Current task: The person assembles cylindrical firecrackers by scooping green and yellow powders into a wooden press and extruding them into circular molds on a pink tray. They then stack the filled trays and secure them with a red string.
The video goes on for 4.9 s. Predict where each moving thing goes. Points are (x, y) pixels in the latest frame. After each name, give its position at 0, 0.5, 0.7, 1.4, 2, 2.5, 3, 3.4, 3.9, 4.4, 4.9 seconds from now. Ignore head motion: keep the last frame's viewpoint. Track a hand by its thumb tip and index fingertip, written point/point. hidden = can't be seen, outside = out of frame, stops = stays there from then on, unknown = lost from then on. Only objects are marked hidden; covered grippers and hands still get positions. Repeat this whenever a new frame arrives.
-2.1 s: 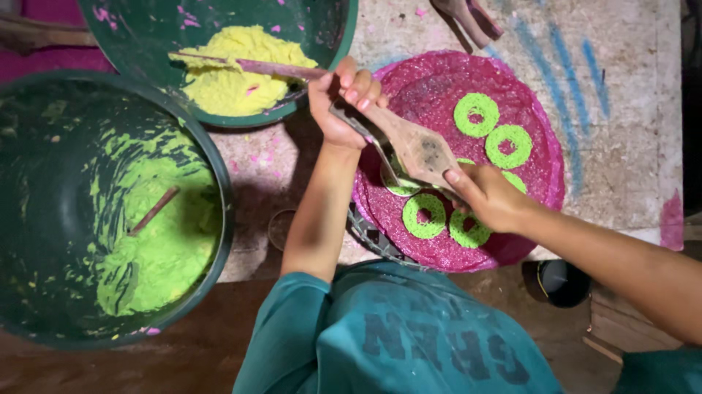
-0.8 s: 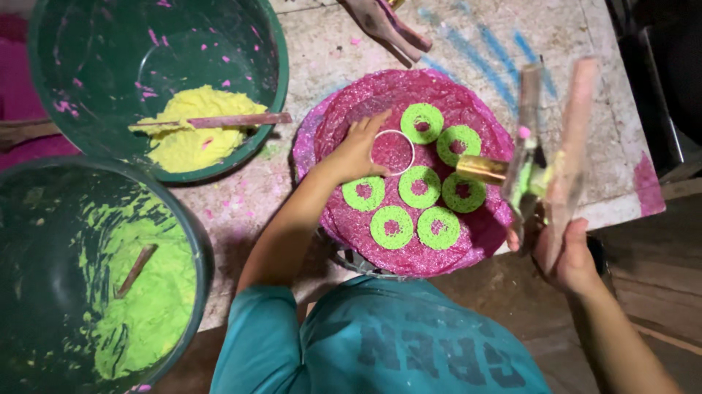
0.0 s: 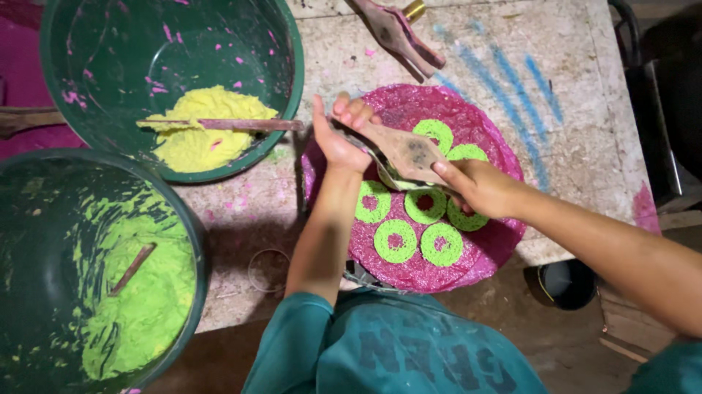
wooden press with green dough: (412, 156) (407, 144) (402, 152) (547, 178) (580, 224) (577, 214) (573, 199) (532, 192) (367, 371) outside (28, 299)
white ring mold: (396, 170) (396, 170) (396, 170) (395, 166) (365, 126) (374, 150) (367, 152) stops
left hand: (316, 97)/(339, 114) (317, 86)/(336, 105) (316, 93)/(335, 112) (394, 194)/(399, 129) (362, 156)/(357, 90) (371, 175)/(350, 111) (347, 144)/(345, 136) (413, 220)/(410, 173) (393, 366)/(390, 343) outside/(135, 382) (63, 330)/(79, 305)
right hand: (439, 164)/(442, 187) (434, 155)/(441, 163) (432, 160)/(438, 177) (575, 221)/(523, 219) (586, 267)/(539, 249) (585, 255)/(537, 241) (587, 238)/(538, 233) (544, 243)/(520, 237) outside/(389, 345) outside (55, 234)/outside

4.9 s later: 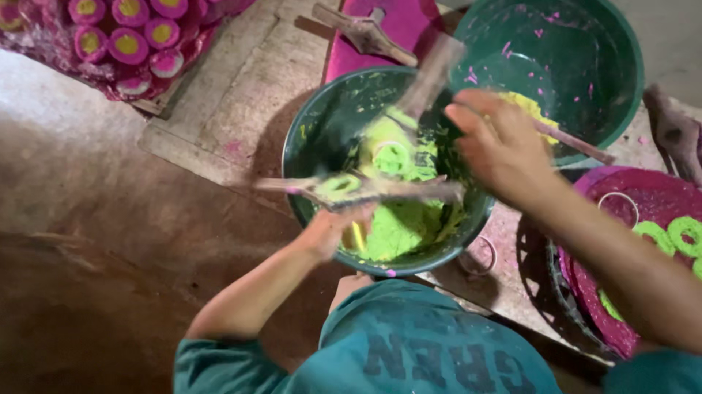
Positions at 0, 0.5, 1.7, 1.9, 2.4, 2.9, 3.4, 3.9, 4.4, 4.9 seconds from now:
wooden press with green dough: (362, 181) (324, 181) (365, 185) (380, 192) (356, 168) (358, 152) (396, 155) (640, 362) (647, 337) outside
round pink tray: (642, 257) (642, 257) (642, 257) (642, 257) (642, 257) (642, 257) (642, 257) (642, 257) (642, 257) (589, 272)
wooden spatula with green dough: (430, 182) hidden (437, 220) (414, 208) (402, 177) (412, 188) (395, 203) (380, 217) stops
left hand: (369, 213)/(376, 204) (348, 189)/(334, 167) (375, 212)/(374, 177) (386, 220)/(383, 174) (371, 176)/(350, 138) (380, 170)/(363, 136) (397, 197)/(405, 181) (605, 338)/(597, 325) (592, 338)/(581, 311) (511, 200)/(518, 183)
right hand: (464, 151)/(450, 127) (411, 201)/(411, 200) (488, 256)/(458, 219) (453, 237)/(445, 222) (445, 222)/(432, 185) (428, 212)/(423, 186) (480, 211)/(474, 169) outside outside/(650, 349) outside

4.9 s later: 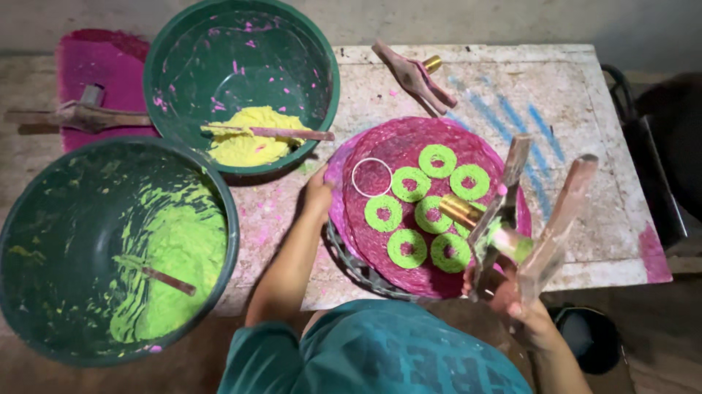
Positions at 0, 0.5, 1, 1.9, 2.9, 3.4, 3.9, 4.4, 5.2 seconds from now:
wooden press with green dough: (518, 232) (456, 238) (442, 240) (416, 223) (625, 220) (560, 208) (536, 187) stops
pink-stained wooden press with yellow dough: (414, 78) (414, 78) (414, 78) (414, 78) (414, 78) (414, 78) (424, 75) (433, 143) (146, 326)
white ring mold: (372, 177) (372, 177) (372, 177) (372, 177) (375, 232) (299, 236) (307, 236) (302, 235) (296, 234)
left hand: (334, 182)/(334, 164) (344, 244)/(311, 219) (341, 174)/(360, 165) (324, 161)/(337, 164) (380, 254)/(351, 204) (315, 250)/(279, 218) (320, 247)/(298, 220) (404, 221)/(386, 181) (173, 315)/(194, 280)
right hand: (517, 306)/(491, 256) (488, 259)/(445, 253) (470, 234)/(456, 265) (426, 228)/(436, 249) (589, 244)/(584, 247) (542, 225)/(584, 235) (435, 94)/(452, 71) (463, 165)/(456, 158) (306, 311)/(326, 283)

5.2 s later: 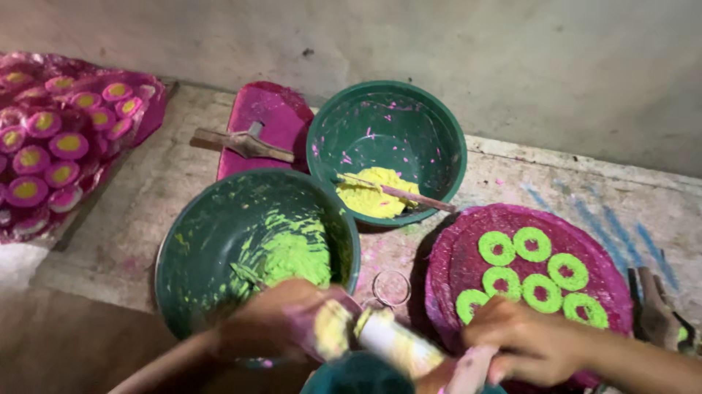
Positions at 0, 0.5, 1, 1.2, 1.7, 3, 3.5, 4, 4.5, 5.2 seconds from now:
pink-stained wooden press with yellow dough: (373, 334) (294, 153) (279, 134) (275, 131) (285, 132) (389, 254) (432, 271) (445, 260) (408, 230) (329, 179)
wooden spatula with yellow dough: (400, 194) (400, 194) (380, 173) (367, 186) (374, 216) (499, 285) (544, 305) (538, 304) (450, 274) (449, 247)
left hand: (330, 334)/(349, 308) (316, 186)/(325, 180) (312, 153)/(302, 143) (312, 152)/(300, 136) (318, 152)/(309, 139) (400, 267)/(405, 231) (423, 268)/(415, 235) (434, 255)/(429, 222) (409, 226)/(389, 195) (355, 191)/(334, 172)
right hand: (485, 370)/(491, 349) (386, 166)/(390, 143) (378, 171)/(379, 173) (355, 185)/(360, 181) (377, 216)/(351, 201) (480, 301)/(455, 267) (524, 317)/(497, 285) (502, 297)/(493, 277) (457, 292)/(450, 262) (456, 258)/(443, 238)

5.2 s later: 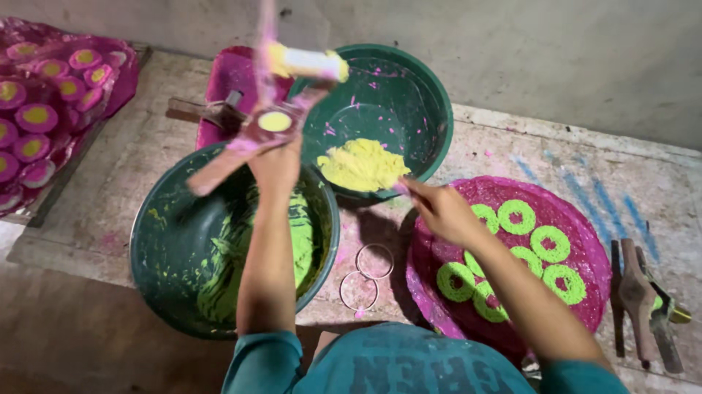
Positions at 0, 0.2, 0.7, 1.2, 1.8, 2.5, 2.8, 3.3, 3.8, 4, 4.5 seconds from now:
pink-stained wooden press with yellow dough: (274, 112) (297, 123) (461, 260) (483, 280) (501, 256) (487, 262) (532, 274) (524, 270) (504, 235) (500, 235) (506, 203)
wooden spatula with yellow dough: (406, 187) (380, 165) (369, 157) stops
left hand: (304, 126)/(281, 105) (330, 159)/(327, 144) (438, 287)/(442, 258) (471, 313)/(483, 288) (419, 186)/(438, 188) (423, 190)/(434, 194) (457, 201)/(472, 196) (455, 196)/(466, 198) (441, 166)/(451, 165) (438, 167)/(450, 167) (441, 140)/(454, 136)
right hand: (413, 199)/(401, 179) (401, 159)/(390, 129) (539, 269)/(550, 211) (520, 304)/(508, 255) (538, 278)/(514, 308) (520, 290)/(506, 315) (574, 306)/(541, 333) (552, 299)/(544, 336) (532, 262)/(526, 293) (526, 255)/(520, 288) (532, 226)/(530, 262)

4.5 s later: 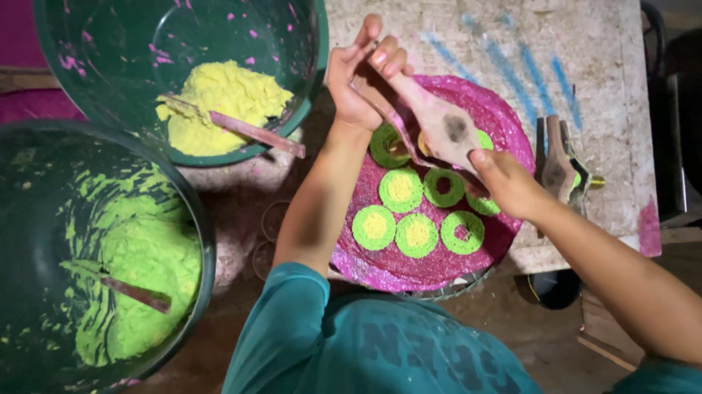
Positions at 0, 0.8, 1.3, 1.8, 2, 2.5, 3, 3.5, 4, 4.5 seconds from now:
pink-stained wooden press with yellow dough: (448, 131) (464, 110) (457, 104) (476, 151) (467, 156) (502, 190) (525, 210) (614, 242) outside (147, 357)
left hand: (354, 48)/(372, 36) (374, 21)/(393, 8) (374, 16)/(388, 21) (397, 68)/(411, 70) (399, 69)/(414, 75) (433, 90)/(448, 96) (462, 126)/(474, 128) (602, 247)/(629, 239) outside outside/(176, 365)
right hand: (476, 154)/(470, 188) (494, 133)/(485, 166) (479, 126)/(482, 154) (503, 172)/(501, 200) (494, 175)/(491, 199) (523, 210)/(513, 241) (551, 236)/(544, 247) (662, 329)/(626, 253) outside (346, 240)/(335, 232)

